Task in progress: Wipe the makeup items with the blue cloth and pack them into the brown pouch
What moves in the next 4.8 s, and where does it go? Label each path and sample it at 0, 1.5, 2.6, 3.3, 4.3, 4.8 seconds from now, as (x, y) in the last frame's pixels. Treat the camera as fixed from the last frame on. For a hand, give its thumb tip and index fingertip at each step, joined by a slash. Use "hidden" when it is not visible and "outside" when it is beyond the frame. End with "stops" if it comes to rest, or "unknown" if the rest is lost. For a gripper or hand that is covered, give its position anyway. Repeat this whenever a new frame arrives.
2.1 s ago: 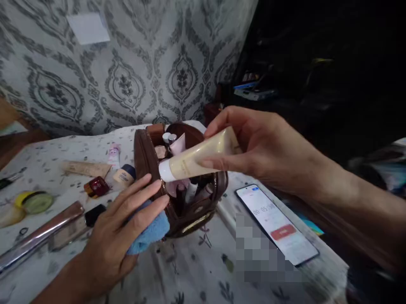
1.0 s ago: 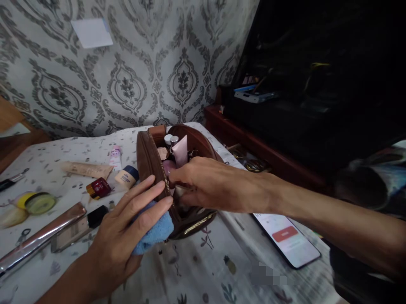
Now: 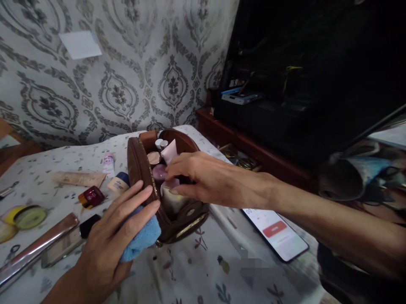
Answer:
blue cloth: (142, 236) (70, 279) (91, 230) (62, 248) (47, 258) (23, 284)
foundation bottle with black cap: (69, 241) (69, 241) hidden (81, 255) (76, 247) (72, 254)
brown zip pouch: (170, 186) (163, 190) stops
left hand: (134, 234)/(158, 205) (79, 261)/(93, 257) (84, 237)/(90, 218) (72, 243)/(76, 217) (49, 229)/(46, 237) (41, 261)/(44, 262)
right hand: (174, 189)/(167, 190) (45, 303)/(78, 239) (83, 253)/(100, 223) (59, 303)/(77, 233) (74, 260)/(97, 238) (93, 234)/(107, 230)

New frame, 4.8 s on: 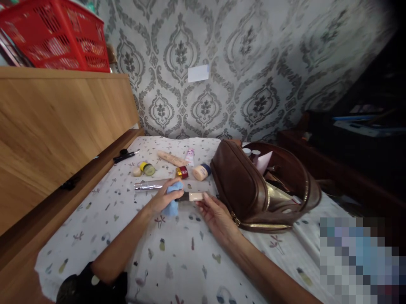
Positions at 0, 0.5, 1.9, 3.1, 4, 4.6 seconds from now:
blue cloth: (174, 197) (191, 220) (179, 194) (175, 182) (189, 193) (188, 198)
foundation bottle with black cap: (190, 197) (202, 208) (192, 199) (183, 203) (202, 195) (207, 190)
left hand: (184, 190)/(179, 193) (202, 203)/(200, 205) (175, 176)/(183, 178) (170, 174)/(174, 173) (191, 193)/(197, 187) (199, 205)/(196, 195)
right hand: (202, 192)/(203, 196) (206, 191)/(202, 194) (201, 196)/(205, 194) (182, 216)/(183, 210) (200, 200)/(196, 193) (206, 193)/(203, 194)

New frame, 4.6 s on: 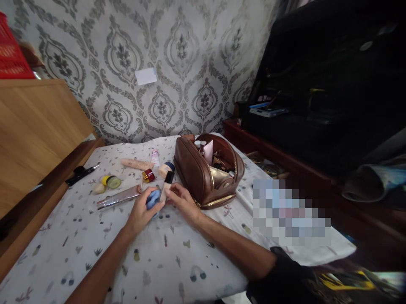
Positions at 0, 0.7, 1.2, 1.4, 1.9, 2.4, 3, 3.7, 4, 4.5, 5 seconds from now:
blue cloth: (153, 200) (149, 205) (150, 209) (145, 204) (148, 197) (151, 202) (149, 199) (150, 198) (151, 200) (150, 199) (155, 196)
foundation bottle with black cap: (166, 187) (161, 199) (164, 195) (160, 198) (162, 197) (161, 199) (160, 199) (162, 196) (165, 195) (162, 199) (165, 203)
left hand: (164, 202)/(161, 195) (155, 192)/(153, 194) (157, 196)/(153, 195) (150, 189)/(145, 189) (153, 191)/(151, 182) (153, 190)/(156, 186) (148, 188)/(149, 180) (157, 193)/(152, 181) (157, 193)/(154, 184) (155, 191)/(151, 183) (158, 197)/(160, 185)
right hand: (166, 190)/(166, 191) (159, 200)/(163, 200) (159, 200)/(164, 196) (153, 209)/(160, 199) (155, 207)/(163, 195) (156, 204)/(160, 198) (160, 196)/(158, 193) (159, 204)/(161, 194) (160, 205)/(164, 193) (160, 200)/(160, 191) (164, 192)/(165, 195)

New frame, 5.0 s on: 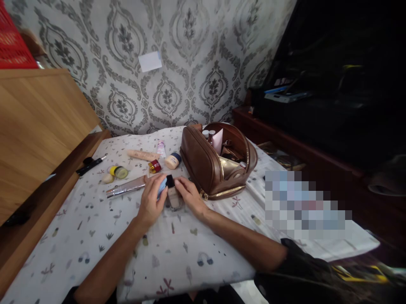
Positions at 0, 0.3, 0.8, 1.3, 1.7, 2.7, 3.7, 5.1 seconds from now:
blue cloth: (162, 186) (164, 176) (165, 211) (167, 216) (207, 207) (207, 190) stops
foundation bottle with black cap: (173, 193) (175, 195) (171, 191) (179, 189) (237, 180) (198, 125) hidden (203, 130)
left hand: (165, 187)/(167, 175) (168, 195)/(178, 181) (169, 215)/(174, 207) (179, 199)/(175, 200) (222, 180)/(223, 181) (201, 171)/(225, 160) (200, 174)/(220, 164) (201, 173)/(223, 161)
right hand: (171, 182)/(172, 186) (177, 177)/(177, 186) (170, 184)/(171, 183) (181, 185)/(183, 175) (262, 179)/(246, 166) (200, 124)/(202, 114) (199, 135)/(193, 131) (215, 131)/(215, 139)

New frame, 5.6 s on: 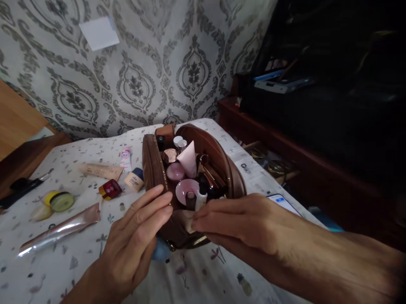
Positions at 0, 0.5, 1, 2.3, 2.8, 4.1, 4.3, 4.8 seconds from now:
blue cloth: (160, 251) (160, 251) (160, 251) (115, 230) (109, 239) (109, 243) (116, 241) (121, 241)
cream jar with navy lid: (134, 180) (134, 180) (134, 180) (134, 180) (134, 180) (136, 178) (137, 177) (128, 196)
brown zip pouch: (190, 186) (191, 185) (185, 194) stops
left hand: (151, 227)/(171, 211) (151, 229)/(170, 209) (120, 234)/(132, 218) (110, 200)/(109, 183) (109, 200)/(110, 183) (134, 188)/(127, 172) (137, 182)/(132, 170) (126, 204)/(123, 189)

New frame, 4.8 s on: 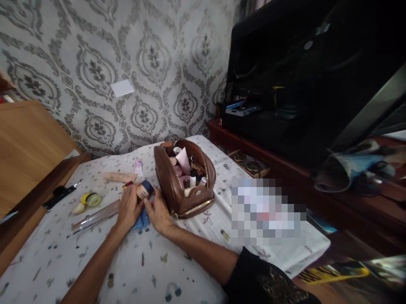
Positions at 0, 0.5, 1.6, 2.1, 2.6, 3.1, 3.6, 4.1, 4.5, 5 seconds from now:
blue cloth: (141, 220) (138, 222) (133, 210) (129, 214) (127, 214) (124, 217) (125, 215) (123, 216) (121, 222) (119, 225)
cream jar with navy lid: (145, 190) (141, 206) (141, 211) (138, 215) (138, 220) (136, 220) (139, 212) (140, 209) (139, 210) (136, 209)
left hand: (144, 194)/(141, 185) (143, 218)/(135, 198) (138, 215)/(141, 203) (133, 211)/(136, 202) (128, 210)/(132, 201) (127, 210)/(132, 205) (134, 216)/(134, 202) (131, 217)/(132, 199) (130, 215)/(132, 202) (127, 212)/(131, 203)
right hand: (145, 200)/(149, 187) (135, 211)/(143, 198) (136, 226)/(135, 208) (133, 231)/(133, 206) (132, 232)/(134, 217) (136, 227)/(134, 215) (138, 221)/(139, 208) (139, 220)/(140, 206) (138, 221)/(139, 205) (132, 218)/(138, 200)

